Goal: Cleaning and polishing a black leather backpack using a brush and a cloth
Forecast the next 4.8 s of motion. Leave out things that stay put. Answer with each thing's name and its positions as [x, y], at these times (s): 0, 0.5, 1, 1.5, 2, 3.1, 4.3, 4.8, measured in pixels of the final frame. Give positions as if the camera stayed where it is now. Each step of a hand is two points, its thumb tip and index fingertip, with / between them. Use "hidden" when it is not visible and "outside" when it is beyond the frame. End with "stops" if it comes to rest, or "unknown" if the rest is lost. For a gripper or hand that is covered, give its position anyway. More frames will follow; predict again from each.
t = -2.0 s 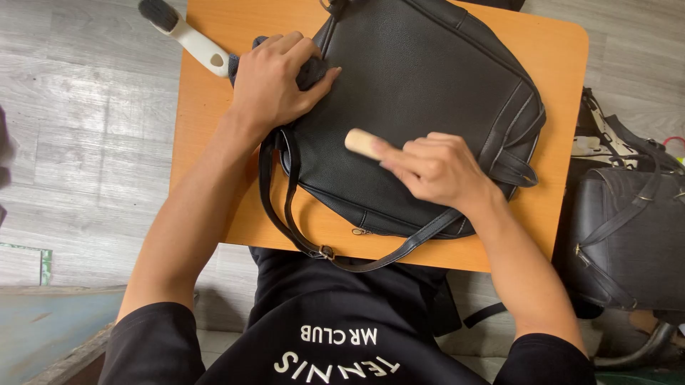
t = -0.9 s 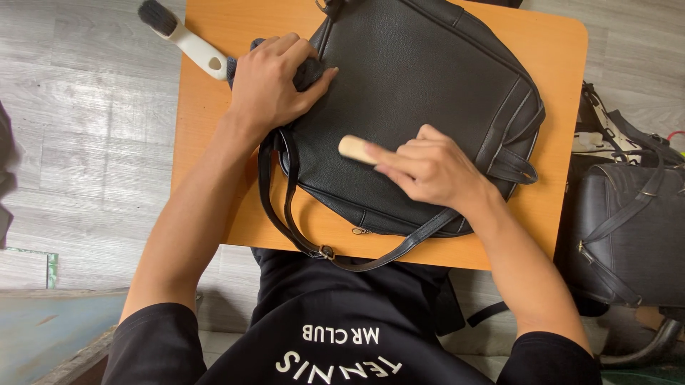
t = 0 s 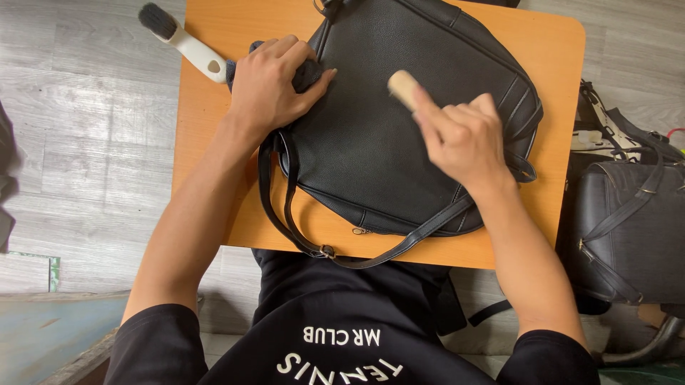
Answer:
small wooden brush: [410, 94] [381, 124] [367, 136] [408, 103] [420, 97] [384, 133] [368, 161] [397, 113]
right hand: [419, 112]/[413, 88] [398, 139]/[381, 117] [386, 147]/[366, 130] [422, 118]/[406, 90] [431, 119]/[424, 92] [403, 147]/[384, 131] [387, 174]/[369, 157] [412, 129]/[396, 102]

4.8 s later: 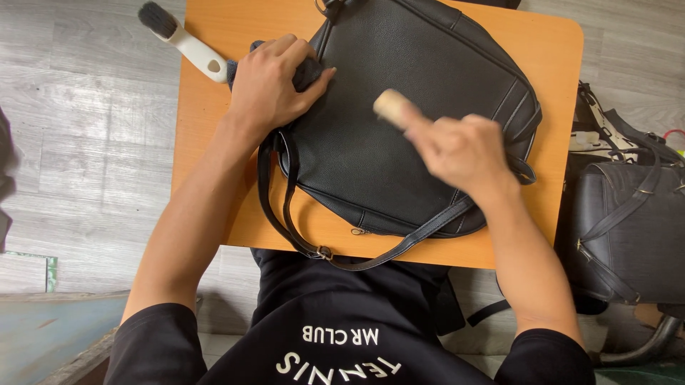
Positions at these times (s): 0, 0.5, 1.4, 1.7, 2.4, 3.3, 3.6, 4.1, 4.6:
small wooden brush: [398, 112] [433, 87] [386, 73] [397, 77] [384, 79] [346, 135] [345, 154] [361, 133] [371, 121]
black leather backpack: [409, 119] [410, 118] [420, 119] stops
left hand: [332, 70]/[306, 65] [327, 61]/[288, 62] [339, 76]/[321, 64] stops
right hand: [412, 129]/[397, 101] [441, 109]/[445, 74] [396, 92]/[396, 47] [410, 98]/[401, 59] [395, 102]/[389, 71] [364, 149]/[343, 132] [366, 164]/[344, 149] [379, 147]/[363, 134] [385, 138]/[372, 116]

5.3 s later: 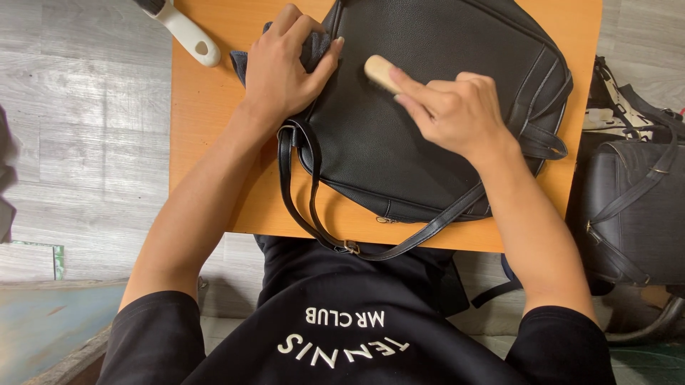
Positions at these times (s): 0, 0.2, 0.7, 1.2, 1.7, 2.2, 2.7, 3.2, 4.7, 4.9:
small wooden brush: [387, 78] [349, 154] [363, 117] [386, 78] [364, 116] [384, 88] [398, 70] [393, 78] [408, 59] [391, 77]
dark grey cloth: [298, 52] [298, 51] [297, 52] [297, 52] [295, 52] [290, 54] [287, 66] stops
white plastic brush with dark bristles: [178, 24] [178, 24] [178, 24] [178, 24] [178, 24] [178, 24] hidden hidden outside [234, 36]
left hand: [340, 42]/[320, 36] [340, 42]/[320, 35] [340, 42]/[323, 36] [340, 44]/[320, 36] [339, 43]/[321, 36] [342, 42]/[319, 15] [140, 68]/[129, 49] [176, 102]/[177, 74] [321, 26]/outside [349, 63]/[327, 37]
right hand: [401, 96]/[391, 72] [369, 167]/[346, 153] [381, 134]/[362, 119] [397, 101]/[386, 69] [381, 131]/[363, 112] [396, 104]/[380, 82] [414, 89]/[404, 65] [401, 103]/[391, 77] [416, 86]/[408, 57] [406, 95]/[395, 67]

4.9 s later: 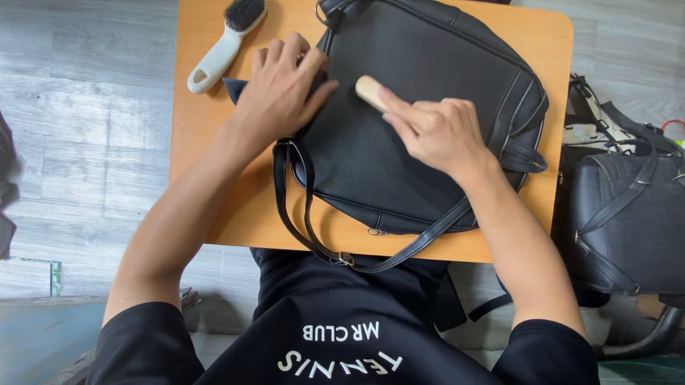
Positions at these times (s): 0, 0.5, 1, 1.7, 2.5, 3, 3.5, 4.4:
small wooden brush: [378, 97] [399, 77] [421, 83] [387, 114] [384, 123] [411, 92] [398, 101] [364, 156]
dark grey cloth: [280, 86] [312, 79] stops
left hand: [338, 85]/[317, 62] [353, 80]/[339, 67] [346, 84]/[337, 71] stops
right hand: [392, 113]/[381, 88] [410, 99]/[406, 68] [429, 107]/[426, 78] [403, 132]/[389, 109] [401, 138]/[382, 114] [417, 118]/[405, 90] [406, 131]/[407, 122] [387, 163]/[367, 146]

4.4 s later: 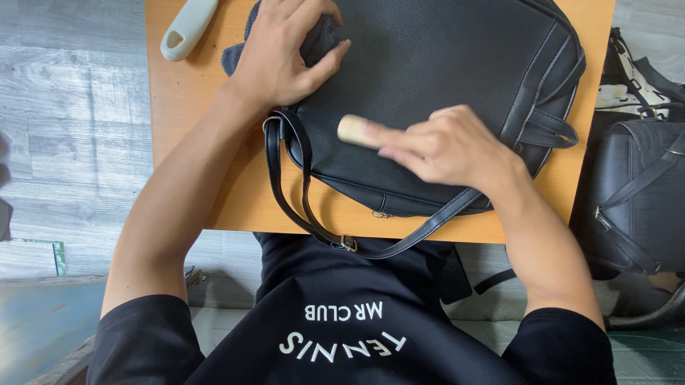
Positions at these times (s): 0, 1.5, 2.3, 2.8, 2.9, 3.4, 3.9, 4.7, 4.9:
small wooden brush: [367, 133] [373, 120] [382, 100] [435, 98] [415, 168] [494, 163] [457, 176] [335, 148] [303, 159]
right hand: [393, 140]/[370, 121] [393, 133]/[372, 114] [402, 116]/[383, 92] [440, 128]/[430, 83] [441, 177]/[425, 148] [494, 191]/[491, 155] [466, 199]/[463, 171] [347, 174]/[331, 134] [318, 183]/[308, 149]

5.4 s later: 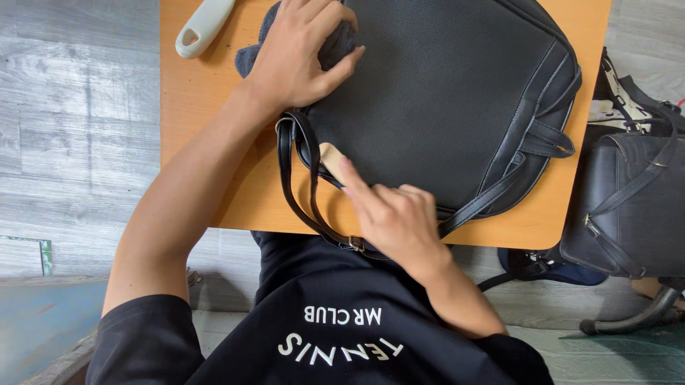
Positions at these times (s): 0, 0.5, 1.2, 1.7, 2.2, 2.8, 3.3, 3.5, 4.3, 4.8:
small wooden brush: [337, 166] [440, 116] [468, 18] [487, 14] [484, 15] [482, 17] [482, 18] [477, 18] [485, 14] outside
dark grey cloth: [315, 43] [316, 47] [322, 11] [396, 28] [370, 34] [361, 135] [361, 143] [343, 146] [417, 124] [387, 72]
left hand: [363, 51]/[349, 34] [363, 51]/[350, 34] [337, 35]/outside [408, 51]/outside [376, 42]/[384, 30] [355, 148]/[387, 119] [356, 153]/[377, 131] [346, 163]/[368, 144] [410, 152]/[451, 138] [401, 80]/[431, 77]
right hand: [361, 181]/[345, 146] [427, 150]/[436, 109] [477, 48]/[482, 11] [492, 42]/[503, 6] [490, 43]/[499, 8] [489, 43]/[498, 9] [491, 43]/[498, 10] [486, 45]/[491, 12] [493, 42]/[499, 8] [527, 28]/outside

